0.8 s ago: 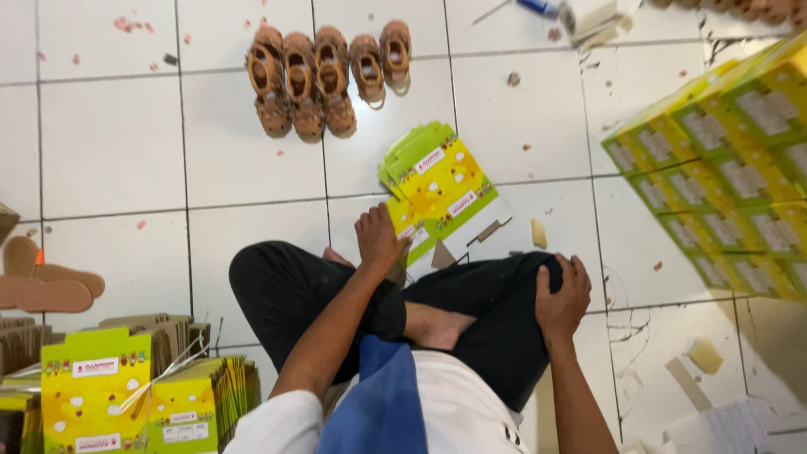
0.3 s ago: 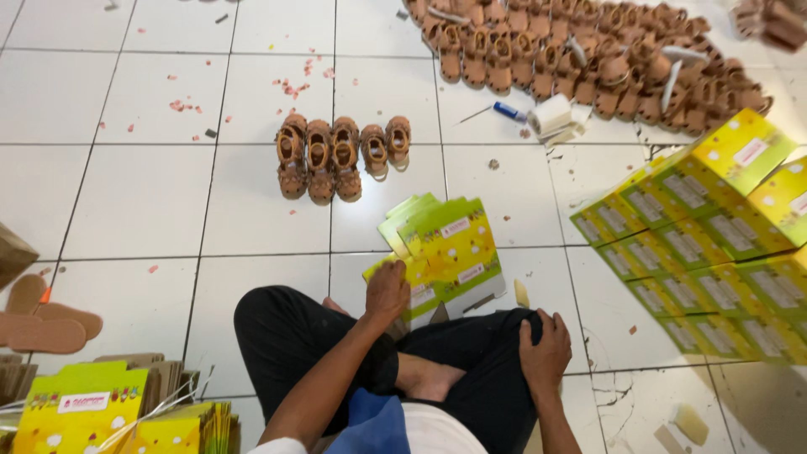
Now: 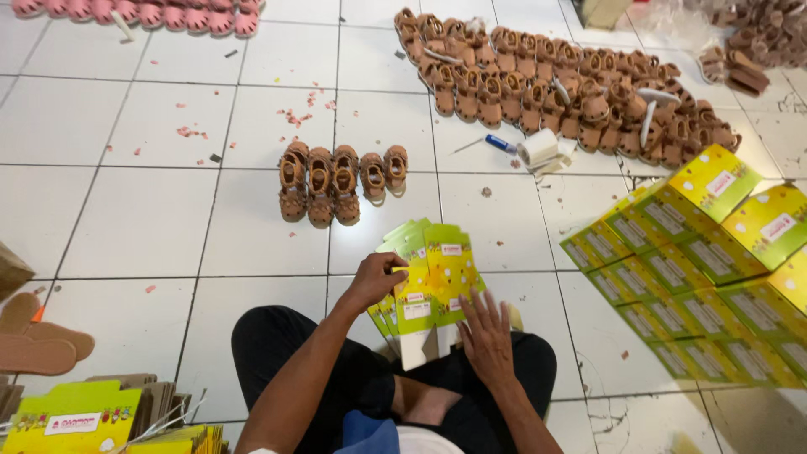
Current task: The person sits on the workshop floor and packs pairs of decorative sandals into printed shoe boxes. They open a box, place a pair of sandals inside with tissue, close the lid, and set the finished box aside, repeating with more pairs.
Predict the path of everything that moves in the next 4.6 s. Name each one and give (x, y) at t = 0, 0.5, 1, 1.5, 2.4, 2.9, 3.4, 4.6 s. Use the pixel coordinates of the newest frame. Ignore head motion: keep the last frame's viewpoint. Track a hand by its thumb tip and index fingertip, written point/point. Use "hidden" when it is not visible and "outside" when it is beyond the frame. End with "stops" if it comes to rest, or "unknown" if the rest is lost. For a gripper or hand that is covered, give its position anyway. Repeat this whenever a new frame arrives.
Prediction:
yellow-green printed shoe box: (432, 288) (411, 289) (418, 295) (420, 290) (406, 318) (407, 321) (431, 326) (422, 327)
left hand: (404, 273)/(403, 269) (381, 248)/(375, 234) (422, 275)/(384, 219) (398, 287)/(388, 269) (391, 291)/(387, 270) (410, 316)/(390, 269) (409, 322)/(382, 276) (410, 313)/(382, 288)
right hand: (460, 331)/(465, 301) (446, 335)/(438, 309) (434, 309)/(439, 304) (430, 261)/(417, 246) (431, 311)/(407, 290) (434, 311)/(418, 288) (474, 323)/(471, 305) (440, 328)/(457, 313)

